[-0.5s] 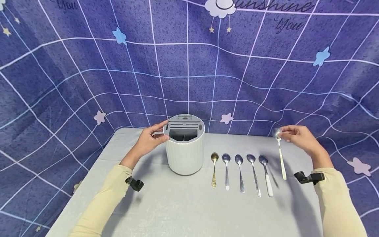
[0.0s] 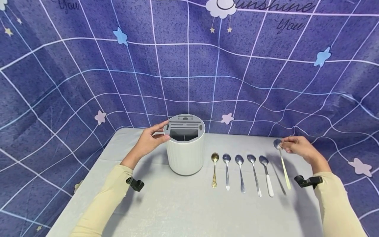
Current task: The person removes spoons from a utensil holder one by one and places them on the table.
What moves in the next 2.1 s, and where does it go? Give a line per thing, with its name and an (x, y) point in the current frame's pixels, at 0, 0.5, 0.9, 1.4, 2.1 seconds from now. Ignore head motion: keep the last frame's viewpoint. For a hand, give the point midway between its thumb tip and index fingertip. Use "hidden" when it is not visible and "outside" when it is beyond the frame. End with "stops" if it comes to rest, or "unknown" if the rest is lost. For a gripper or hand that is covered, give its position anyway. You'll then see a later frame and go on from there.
spoon with pale yellow handle: (284, 165) (283, 171) (282, 175) stops
right hand: (277, 143) (275, 152) (273, 156) (272, 158) (277, 160)

